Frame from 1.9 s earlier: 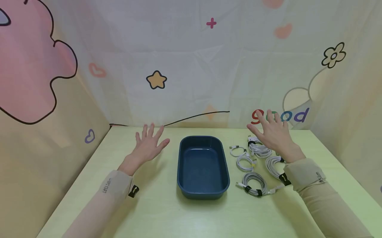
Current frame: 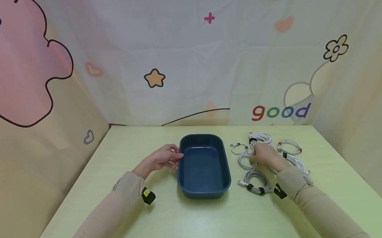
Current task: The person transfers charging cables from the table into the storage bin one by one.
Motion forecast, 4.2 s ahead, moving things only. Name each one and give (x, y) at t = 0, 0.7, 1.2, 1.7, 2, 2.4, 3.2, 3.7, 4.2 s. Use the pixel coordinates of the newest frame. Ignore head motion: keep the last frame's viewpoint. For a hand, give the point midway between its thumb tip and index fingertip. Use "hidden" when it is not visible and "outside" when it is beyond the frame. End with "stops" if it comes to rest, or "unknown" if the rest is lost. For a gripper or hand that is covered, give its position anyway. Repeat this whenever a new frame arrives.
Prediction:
small white cable coil with yellow tie: (246, 161) (245, 159) (242, 155) (240, 147) (237, 144) (231, 142) (216, 139) (206, 141) (199, 141)
right hand: (251, 157) (248, 150) (246, 146) (244, 140) (240, 137) (236, 135) (222, 132) (213, 134) (205, 135)

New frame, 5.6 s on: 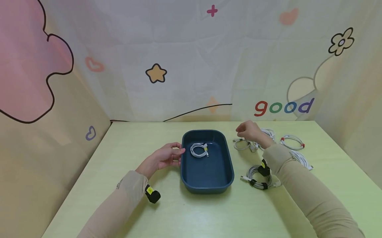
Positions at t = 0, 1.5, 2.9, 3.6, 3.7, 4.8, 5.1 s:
thin white cable loop with black tie: (242, 144) (240, 146) (234, 137) (218, 138) (217, 138) (211, 152) (211, 152)
right hand: (236, 132) (243, 139) (237, 132) (222, 131) (220, 131) (229, 133) (240, 142)

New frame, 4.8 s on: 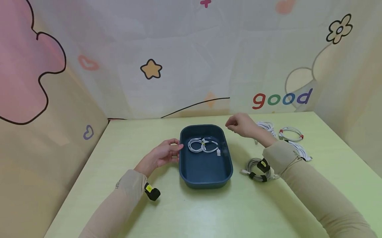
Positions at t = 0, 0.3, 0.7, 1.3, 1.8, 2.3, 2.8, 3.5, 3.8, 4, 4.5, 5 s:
gray braided cable coil: (258, 170) (258, 170) (258, 170) (261, 171) (258, 167) (256, 158) (253, 148) (236, 143) (228, 143) (223, 143) (210, 146) (204, 148)
right hand: (227, 127) (238, 136) (248, 150) (256, 158) (255, 155) (254, 148) (251, 140) (237, 136) (229, 136) (224, 135) (213, 138) (208, 140)

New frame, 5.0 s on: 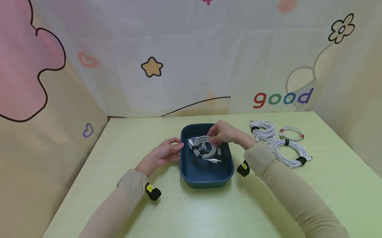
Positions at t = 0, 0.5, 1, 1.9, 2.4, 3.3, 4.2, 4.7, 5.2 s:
gray braided cable coil: (204, 147) (199, 159) stops
thick white cable bundle with one black strap: (263, 131) (263, 131) (263, 131) (263, 131) (264, 132) (259, 135) (251, 131) (244, 127) (236, 125)
right hand: (209, 139) (210, 134) (239, 125) (267, 127) (266, 130) (262, 126) (254, 123) (248, 120) (242, 117)

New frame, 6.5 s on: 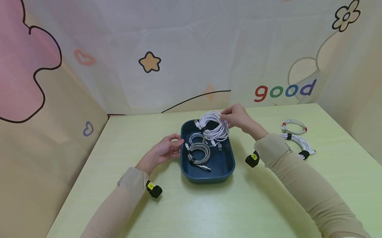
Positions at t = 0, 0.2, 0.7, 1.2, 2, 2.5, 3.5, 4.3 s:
thick white cable bundle with one black strap: (213, 127) (210, 130) (207, 138) stops
large white cable coil with two black straps: (294, 145) (294, 145) (294, 145) (294, 145) (294, 145) (290, 148) (289, 148) (277, 144)
right hand: (220, 117) (217, 118) (234, 112) (267, 114) (289, 134) (290, 138) (288, 134) (278, 133)

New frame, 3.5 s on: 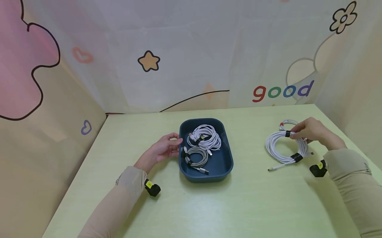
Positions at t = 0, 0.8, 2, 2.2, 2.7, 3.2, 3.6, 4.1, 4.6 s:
large white cable coil with two black straps: (286, 147) (274, 143) (259, 134) (257, 132) (255, 130) (243, 132) (232, 134) (221, 138) (213, 142)
right hand: (285, 134) (275, 133) (261, 123) (260, 122) (257, 120) (245, 121) (235, 122) (226, 124) (217, 128)

